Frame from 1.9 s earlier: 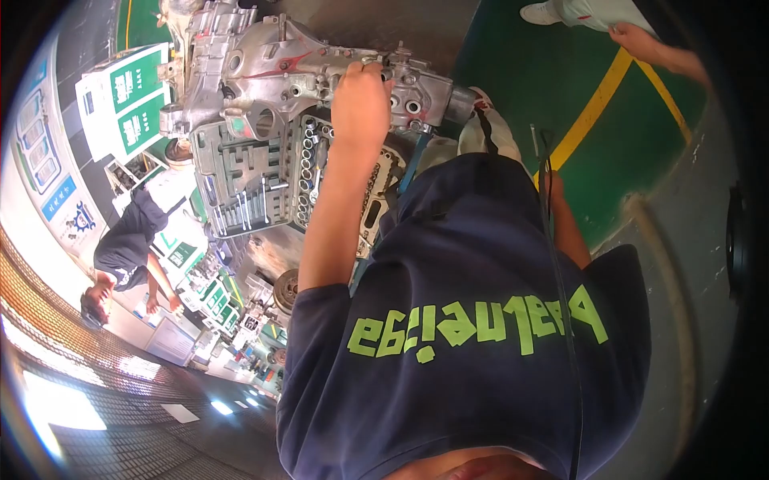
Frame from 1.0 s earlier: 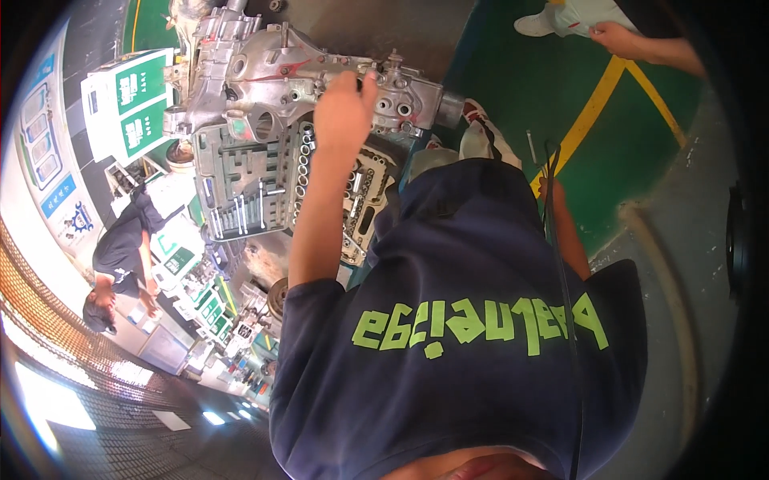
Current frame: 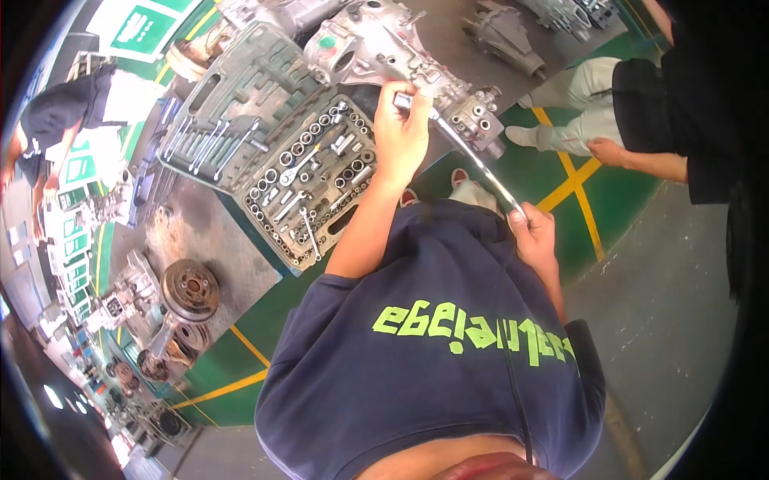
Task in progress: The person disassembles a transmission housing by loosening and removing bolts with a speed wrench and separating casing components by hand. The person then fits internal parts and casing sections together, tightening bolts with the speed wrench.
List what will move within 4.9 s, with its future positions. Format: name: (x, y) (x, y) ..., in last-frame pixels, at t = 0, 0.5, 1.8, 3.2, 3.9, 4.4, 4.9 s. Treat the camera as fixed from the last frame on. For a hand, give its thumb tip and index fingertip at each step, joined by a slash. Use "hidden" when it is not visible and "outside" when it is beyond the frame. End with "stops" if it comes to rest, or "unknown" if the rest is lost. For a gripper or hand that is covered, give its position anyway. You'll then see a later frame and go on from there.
chrome speed wrench: (495, 182) (498, 172) (537, 119) (552, 137) (586, 155) (588, 165) (580, 171)
small chrome socket: (402, 101) hidden hidden (420, 115) (470, 105) (486, 103) (494, 133)
left hand: (431, 91)/(426, 94) (374, 65)/(404, 87) (473, 77)/(512, 111) (341, 102)/(395, 110) (434, 74)/(464, 89) (454, 77)/(479, 83) (474, 117)/(496, 124)
right hand: (511, 212)/(518, 225) (503, 200)/(516, 208) (556, 132)/(536, 141) (500, 151)/(505, 130) (531, 159)/(541, 142) (544, 153)/(544, 141) (544, 165)/(541, 159)

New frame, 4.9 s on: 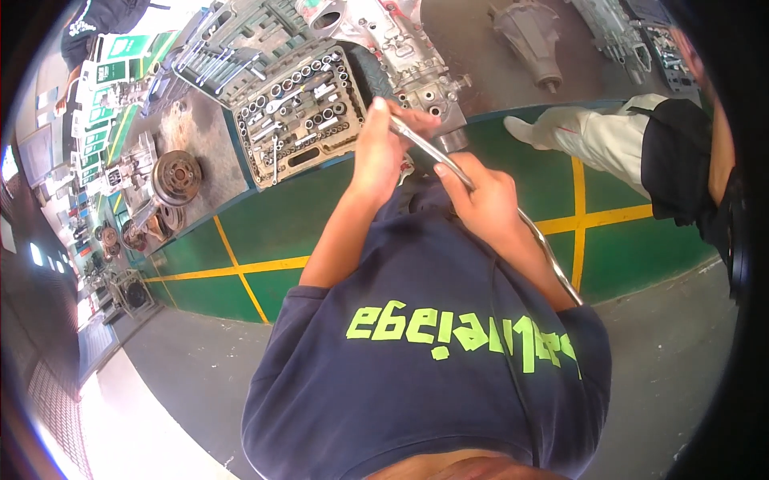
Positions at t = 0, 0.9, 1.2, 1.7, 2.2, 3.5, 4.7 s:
chrome speed wrench: (495, 198) (519, 148) (517, 144) (518, 133) (510, 56) hidden (449, 40)
small chrome socket: (392, 121) (446, 92) (449, 83) (444, 85) hidden hidden (384, 72)
left hand: (377, 100)/(404, 113) (335, 154)/(344, 155) (337, 153)/(343, 155) (329, 159)/(338, 167) outside unknown
right hand: (442, 172)/(447, 165) (467, 109)/(478, 101) (465, 102)/(479, 96) (459, 97)/(471, 90) (437, 53)/(443, 53) (479, 11)/(501, 17) (497, 100)/(489, 74)

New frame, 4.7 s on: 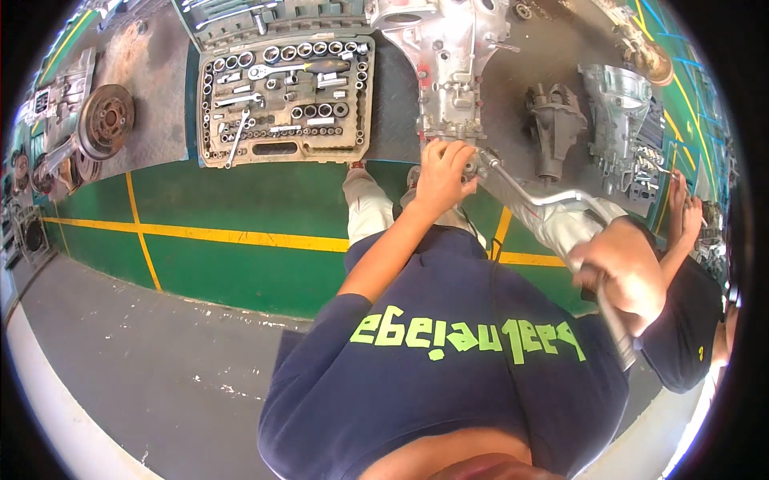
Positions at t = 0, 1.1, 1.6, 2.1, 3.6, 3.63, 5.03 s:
chrome speed wrench: (574, 198) (617, 177) (626, 207) (598, 272) (609, 196) (626, 181) (634, 161)
left hand: (475, 179)/(474, 150) (670, 327)/(673, 297) unknown
right hand: (577, 274)/(589, 264) (580, 127)/(572, 130) (645, 196)/(620, 208) (626, 245)/(597, 261) (611, 170)/(613, 152) (591, 152)/(589, 149) (561, 139)/(566, 127)

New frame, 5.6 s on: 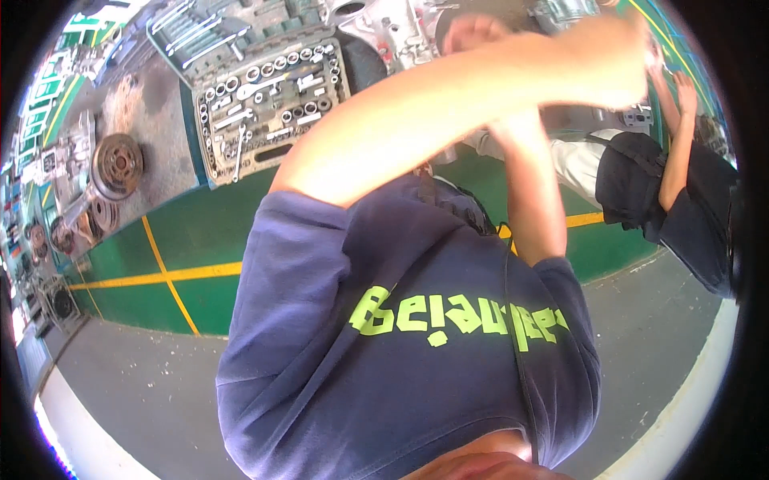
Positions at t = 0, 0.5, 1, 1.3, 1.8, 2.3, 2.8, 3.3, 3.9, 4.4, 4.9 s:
chrome speed wrench: (548, 28) (534, 31) (580, 90) (570, 89) (552, 89) (556, 97) (559, 104) (566, 39) (527, 88) (553, 38) (521, 89)
left hand: (634, 79)/(625, 62) (687, 93)/(643, 104) (645, 59)/(612, 85) (647, 41)/(621, 70) outside/(570, 30) (638, 45)/(609, 64) outside/(569, 25) (644, 69)/(613, 96) outside/(530, 25) (680, 81)/(636, 105) outside/(576, 1)
right hand: (462, 40)/(462, 32) (471, 9)/outside (535, 88)/(532, 79) (437, 40)/(428, 22) (508, 108)/(507, 101) (428, 35)/(409, 30) (524, 119)/(523, 110) (505, 10)/outside (504, 106)/(484, 98) (477, 16)/(466, 4) (462, 110)/(445, 107)

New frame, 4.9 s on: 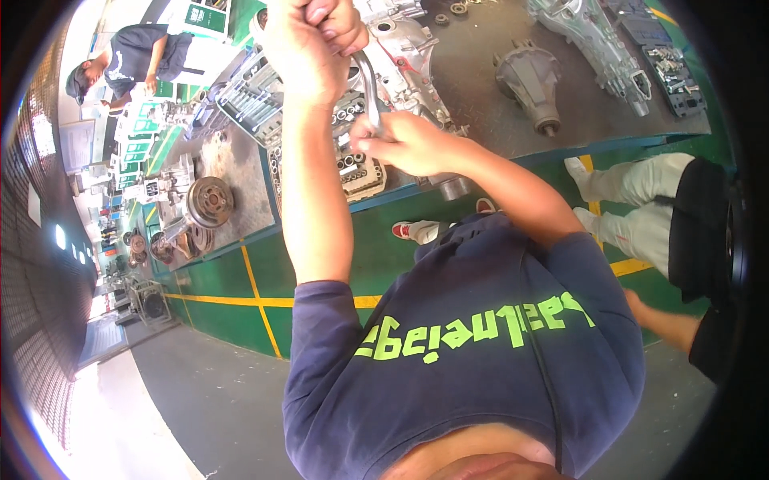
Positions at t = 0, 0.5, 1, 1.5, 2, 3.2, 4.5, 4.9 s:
chrome speed wrench: (373, 108) (438, 53) (447, 48) (455, 43) hidden hidden (412, 88) (448, 94)
left hand: outside/(311, 25) outside/(371, 14) outside outside outside outside/(455, 23) outside outside/(480, 12)
right hand: (359, 144)/(358, 145) (414, 39)/(404, 32) (330, 73)/(335, 59) (434, 49)/(434, 44) (339, 53)/(344, 41) (351, 73)/(354, 72) (389, 119)/(404, 120) (443, 44)/(440, 50)

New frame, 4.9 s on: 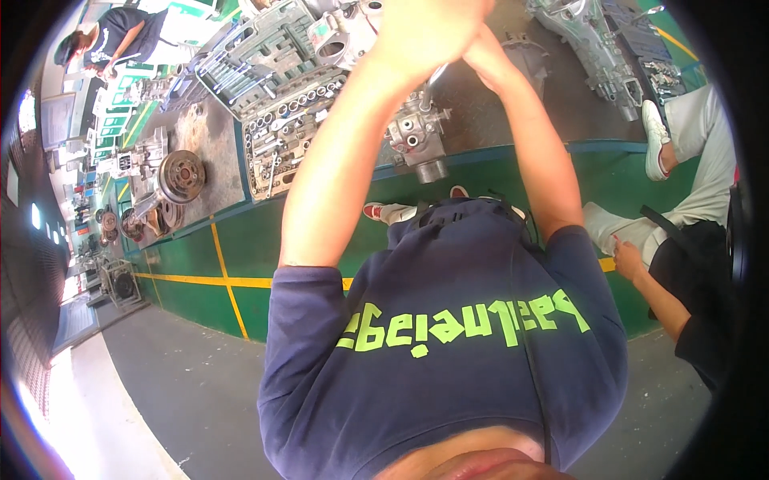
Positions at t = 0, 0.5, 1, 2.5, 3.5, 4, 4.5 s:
chrome speed wrench: (437, 72) (491, 71) (548, 77) (602, 272) (570, 171) (617, 214) (609, 281)
small chrome socket: (425, 103) (434, 99) (443, 96) (558, 229) (463, 149) (544, 171) (561, 231)
short dark bolt: hidden hidden (413, 100) (474, 130) stops
short dark bolt: hidden hidden hidden hidden (401, 155) (479, 143) (464, 139)
left hand: outside outside (420, 100)/(416, 87) (476, 138)/(469, 131) (409, 156)/(400, 147) (473, 161)/(470, 152) (467, 145)/(460, 137)
right hand: (438, 24)/(434, 30) (346, 107)/(347, 80) (571, 44)/(558, 68) (620, 264)/(605, 279) (602, 143)/(590, 176) (643, 204)/(626, 225) (630, 277)/(615, 291)

